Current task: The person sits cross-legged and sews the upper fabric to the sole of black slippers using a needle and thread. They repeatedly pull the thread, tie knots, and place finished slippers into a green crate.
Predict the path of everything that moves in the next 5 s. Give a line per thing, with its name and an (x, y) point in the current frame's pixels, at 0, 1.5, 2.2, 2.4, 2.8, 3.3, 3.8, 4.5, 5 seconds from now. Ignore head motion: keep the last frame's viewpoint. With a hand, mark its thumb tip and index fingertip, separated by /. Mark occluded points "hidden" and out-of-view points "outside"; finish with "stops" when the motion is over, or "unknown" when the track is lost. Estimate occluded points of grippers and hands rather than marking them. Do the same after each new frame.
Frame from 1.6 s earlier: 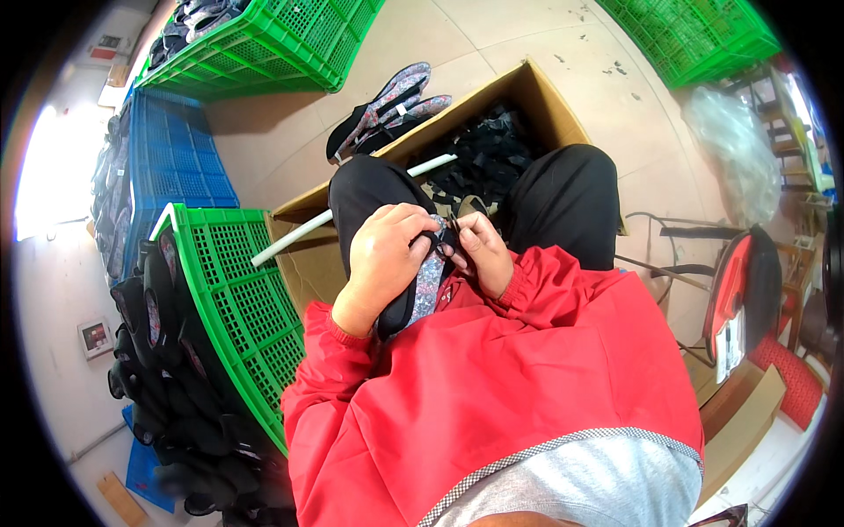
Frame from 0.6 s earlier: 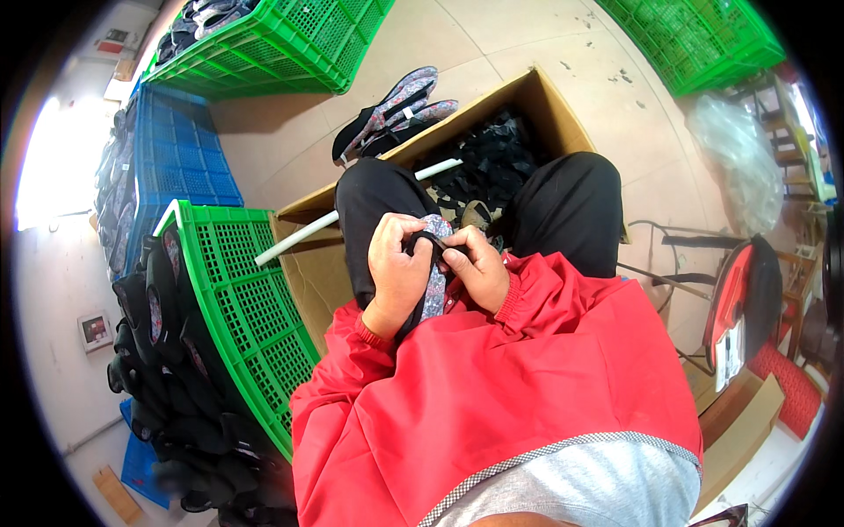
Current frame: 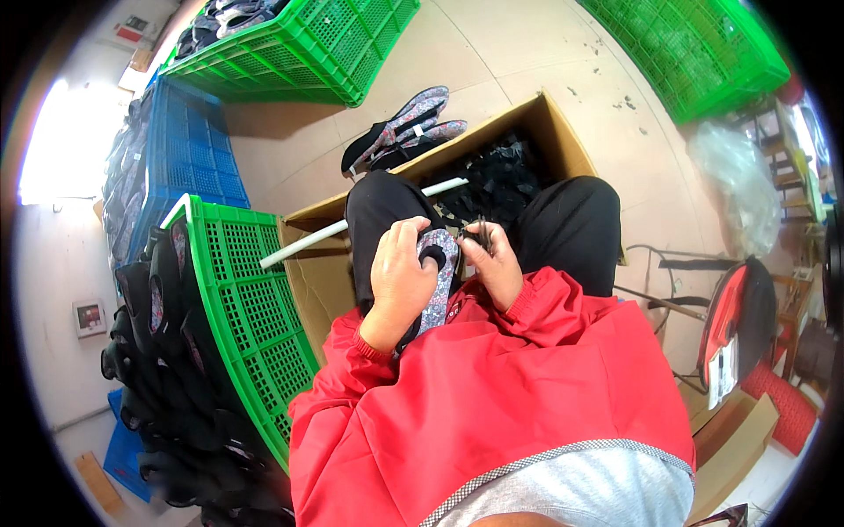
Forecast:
black slipper with floral lining: (434, 279) (450, 238) (445, 254) (448, 253) (469, 238) (450, 276) (446, 291) (418, 263) (423, 271)
small metal thread snips: (483, 235) (496, 184) (487, 188) (497, 186) (481, 182) (483, 220) (472, 237) (461, 241) (473, 247)
left hand: (424, 255)/(424, 231) (441, 234)/(427, 202) (415, 168)/(409, 168) (400, 170)/(399, 156) (455, 225)/(450, 184) (436, 248)/(447, 224) (424, 272)/(445, 270) (399, 257)/(390, 226) (405, 240)/(391, 234)
right hand: (465, 240)/(468, 229) (466, 207)/(468, 166) (467, 212)/(463, 175) (473, 210)/(472, 172) (472, 198)/(471, 174) (475, 239)/(475, 229) (456, 260)/(449, 254) (440, 247)/(434, 243) (447, 270)/(458, 256)

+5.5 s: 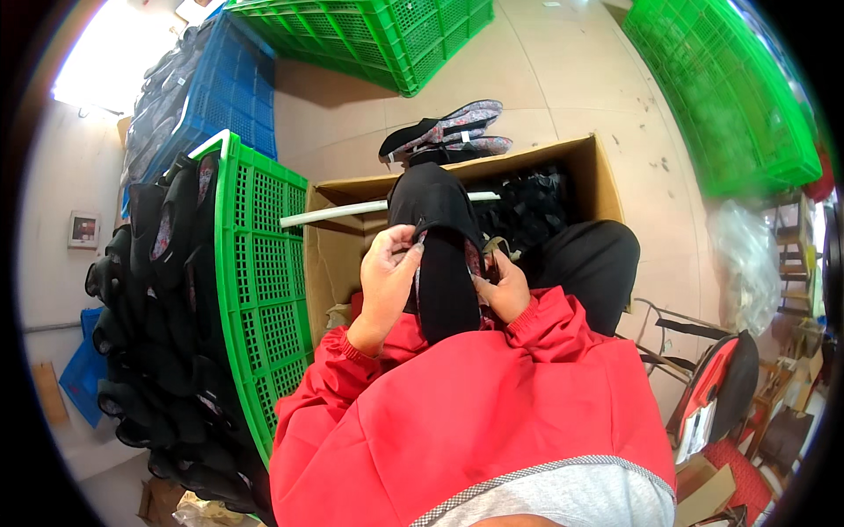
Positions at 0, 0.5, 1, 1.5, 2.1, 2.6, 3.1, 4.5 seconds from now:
black slipper with floral lining: (446, 266) (448, 267) (447, 271) (417, 263) (393, 248) (396, 246) (400, 241) (423, 225)
small metal thread snips: (492, 266) (492, 269) (486, 271) (504, 266) (503, 258) (510, 257) (479, 252) (534, 235)
left hand: (414, 246)/(408, 231) (425, 266)/(414, 260) (414, 274)/(408, 272) (402, 258)/(404, 244) (361, 240)/(372, 234) (364, 240)/(367, 230) (396, 252)/(400, 237) (452, 253)/(437, 241)
right hand: (472, 278)/(478, 271) (467, 283)/(479, 278) (466, 283)/(471, 274) (479, 270)/(478, 263) (484, 270)/(476, 260) (490, 262)/(480, 251) (454, 261)/(454, 256) (513, 234)/(508, 239)

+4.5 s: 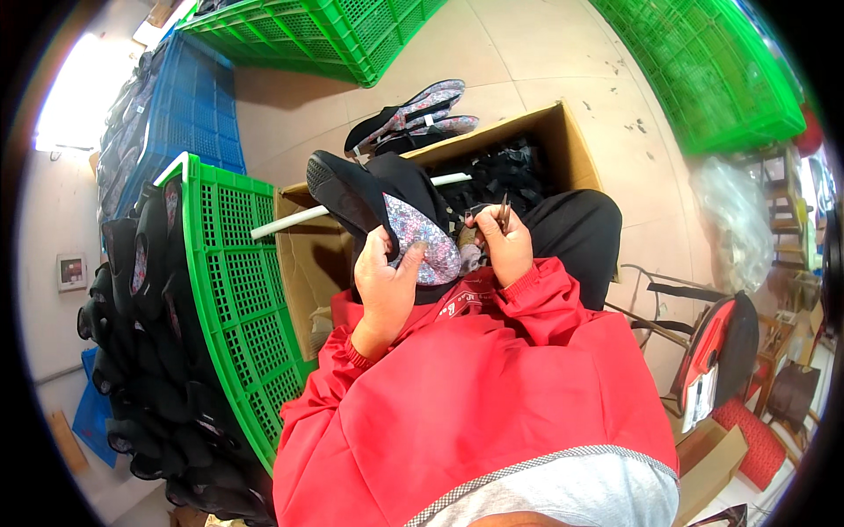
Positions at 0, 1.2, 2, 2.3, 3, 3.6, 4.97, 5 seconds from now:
black slipper with floral lining: (385, 220) (387, 220) (403, 217) (443, 181) (473, 259) (449, 264) (414, 238) (414, 237)
small metal thread snips: (504, 215) (464, 245) (485, 236) (543, 214) hidden hidden (444, 213) (444, 211)
left hand: (419, 244)/(402, 234) (420, 246)/(403, 235) (428, 252)/(417, 247) (460, 205)/(459, 198) (457, 239)/(459, 247) (418, 248)/(407, 257) (412, 274)/(403, 271) (408, 271)/(400, 269)
right hand: (480, 216)/(476, 222) (463, 253)/(454, 242) (466, 239)/(465, 237) (542, 215)/(520, 194) (491, 276)/(499, 252) (439, 274)/(448, 261) (414, 223)/(426, 218) (414, 225)/(424, 219)

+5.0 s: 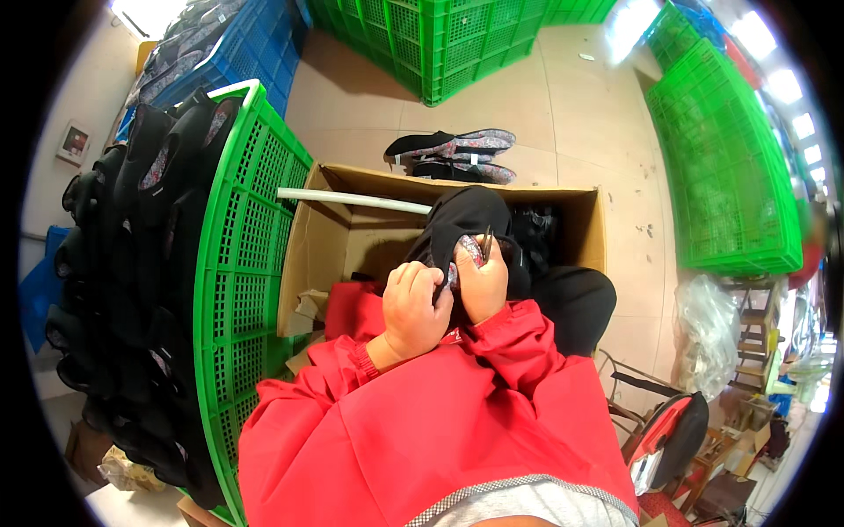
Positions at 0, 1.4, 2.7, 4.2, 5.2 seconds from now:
black slipper with floral lining: (455, 257) (451, 268) (432, 290) (90, 247) hidden
small metal thread snips: (487, 245) (492, 250) (485, 274) (532, 230) (559, 246)
left hand: (440, 285)/(438, 280) (444, 237)/(442, 228) (384, 230)/(404, 193) (91, 325)/(79, 315) (280, 157)/(277, 127)
right hand: (457, 247)/(466, 245) (463, 261)/(476, 253) (467, 289)/(473, 280) (507, 235)/(498, 218) (543, 247)/(540, 240)

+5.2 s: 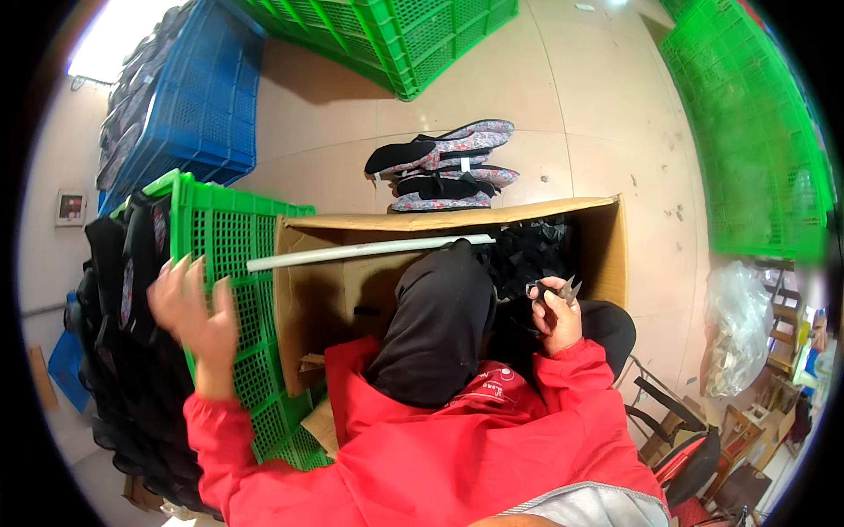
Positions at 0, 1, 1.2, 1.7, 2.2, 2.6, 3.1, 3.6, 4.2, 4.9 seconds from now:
black slipper with floral lining: (402, 158) (344, 141) (320, 209) (417, 403) (419, 412) (419, 402) (425, 396) stops
small metal thread snips: (568, 291) (549, 288) (548, 297) (509, 378) (512, 361) (514, 357) (534, 350) (498, 358) (494, 350) (494, 347)
left hand: (217, 280)/(196, 259) (326, 120)/(324, 89) (278, 122)/(299, 97) (450, 366)/(463, 340) (443, 368)/(460, 360) (460, 361)/(462, 354) (474, 345)/(471, 348) (482, 344)/(480, 349) (484, 339)/(482, 344) (485, 336)/(484, 339)
right hand: (549, 295)/(546, 283) (527, 294)/(525, 281) (524, 305)/(521, 289) (475, 390)/(483, 359) (487, 363)/(479, 364) (499, 359)/(483, 356) (524, 350)/(501, 336) (497, 370)/(497, 367) (485, 361)/(493, 362) (487, 357)/(494, 359)

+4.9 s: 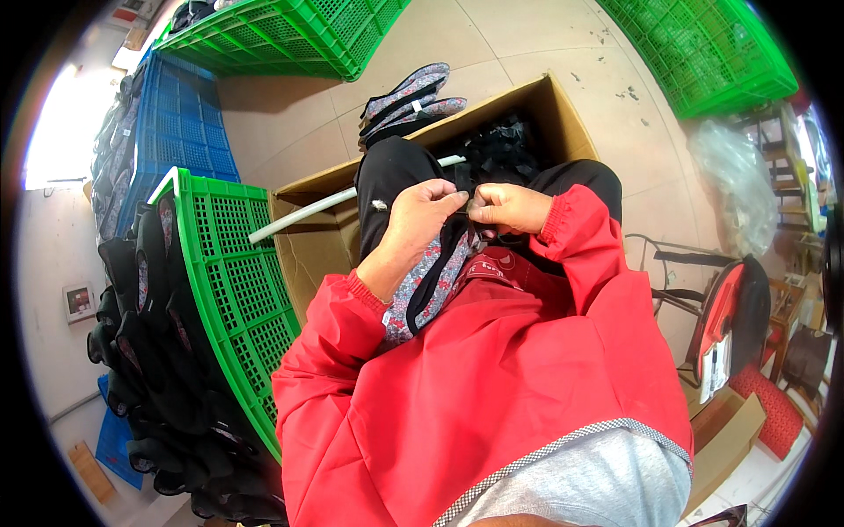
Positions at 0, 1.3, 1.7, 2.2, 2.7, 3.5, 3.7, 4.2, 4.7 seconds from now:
small metal thread snips: (472, 204) (470, 229) (470, 230) (474, 235) (477, 216) (476, 219) (476, 219) (477, 219) (484, 209)
left hand: (460, 196)/(461, 201) (445, 223)/(454, 214) (448, 222)/(455, 214) (445, 223)/(452, 213) (439, 249)/(441, 209) (428, 253)/(436, 227) (436, 254)/(445, 237) (446, 251)/(449, 245) (436, 236)/(437, 240)
right hand: (468, 213)/(479, 219) (467, 244)/(470, 231) (466, 240)/(468, 230) (465, 240)/(466, 230) (484, 218)/(477, 214) (459, 243)/(456, 223) (458, 243)/(455, 226) (460, 245)/(458, 226) (481, 226)/(467, 202)

